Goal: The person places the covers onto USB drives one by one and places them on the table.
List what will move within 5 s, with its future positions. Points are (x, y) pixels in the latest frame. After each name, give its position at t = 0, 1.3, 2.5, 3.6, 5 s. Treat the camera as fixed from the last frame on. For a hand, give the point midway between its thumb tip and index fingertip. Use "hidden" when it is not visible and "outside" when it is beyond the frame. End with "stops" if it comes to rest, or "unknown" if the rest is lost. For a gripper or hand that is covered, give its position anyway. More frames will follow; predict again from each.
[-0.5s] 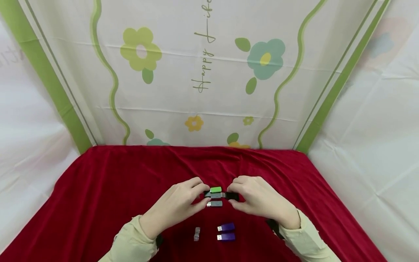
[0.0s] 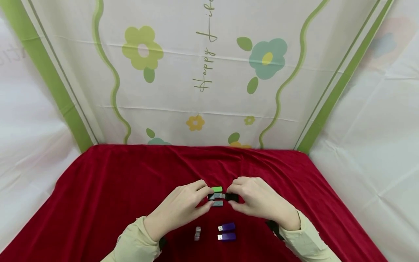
black USB drive: (230, 196) (228, 201) (222, 200) (218, 212) (218, 213)
black USB cap: (211, 196) (214, 201) (215, 199) (212, 212) (212, 213)
left hand: (212, 200) (214, 205) (215, 206) (199, 207) (196, 214)
right hand: (230, 201) (228, 205) (221, 204) (220, 218) (230, 230)

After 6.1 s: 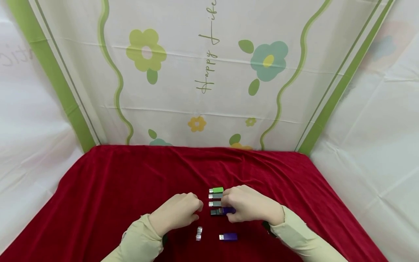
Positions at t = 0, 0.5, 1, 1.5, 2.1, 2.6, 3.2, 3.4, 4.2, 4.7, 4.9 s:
purple USB drive: (227, 210) (227, 202) (226, 200) (227, 200) (228, 199) (226, 196) (223, 197) (223, 199) (221, 201) stops
clear USB cap: (200, 230) (200, 230) hidden hidden hidden (208, 206) (209, 198) (209, 198) (209, 201) stops
left hand: (196, 219) (195, 229) (195, 232) (197, 233) (199, 230) (208, 213) (210, 204) stops
right hand: (230, 215) (230, 207) (227, 206) (227, 205) (228, 204) (226, 201) (224, 202) (223, 203) (221, 205) stops

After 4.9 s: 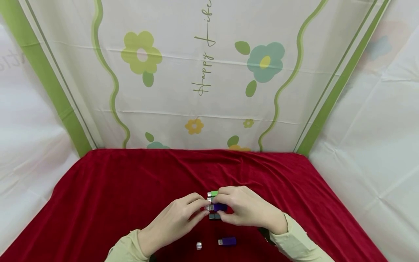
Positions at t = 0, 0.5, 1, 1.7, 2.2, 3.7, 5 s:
purple USB drive: (219, 207) (216, 206) (213, 204) (216, 210) (217, 221) hidden (221, 226)
purple USB drive: (228, 242) (228, 242) (228, 242) (228, 242) (228, 242) (228, 242) (229, 217)
clear USB cap: (208, 207) (208, 207) (206, 204) (210, 210) (211, 222) (213, 226) (213, 226)
left hand: (209, 212) (209, 210) (205, 209) (201, 214) (197, 220) unknown
right hand: (217, 211) (215, 209) (214, 208) (219, 213) (224, 225) (227, 247) (230, 221)

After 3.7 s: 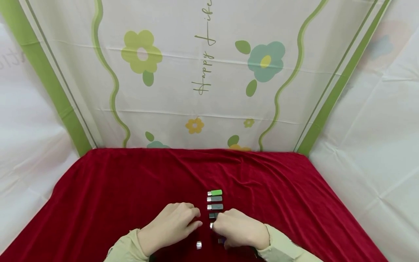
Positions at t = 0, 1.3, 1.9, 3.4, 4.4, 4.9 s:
purple USB drive: (223, 241) (229, 216) (229, 214) (225, 196) (218, 199) (216, 202)
clear USB cap: (199, 245) hidden hidden (202, 204) stops
right hand: (227, 246) (230, 220) (230, 217) (222, 201) (217, 202) (215, 203)

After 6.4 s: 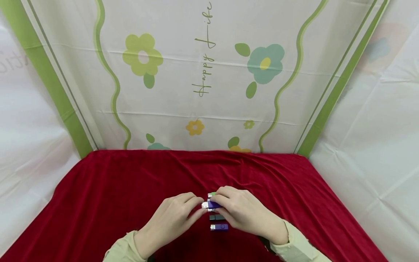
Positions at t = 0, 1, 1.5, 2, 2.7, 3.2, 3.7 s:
purple USB drive: (213, 205) (211, 205) (211, 206) (213, 210) (219, 226) (218, 237) (218, 235)
clear USB cap: (205, 205) (204, 205) (204, 206) (206, 210) (213, 225) (212, 238) (212, 236)
left hand: (203, 209) (203, 208) (204, 211) (203, 215) (200, 216) (199, 219) (200, 220)
right hand: (213, 208) (211, 208) (211, 210) (215, 215) (226, 229) (225, 240) (226, 239)

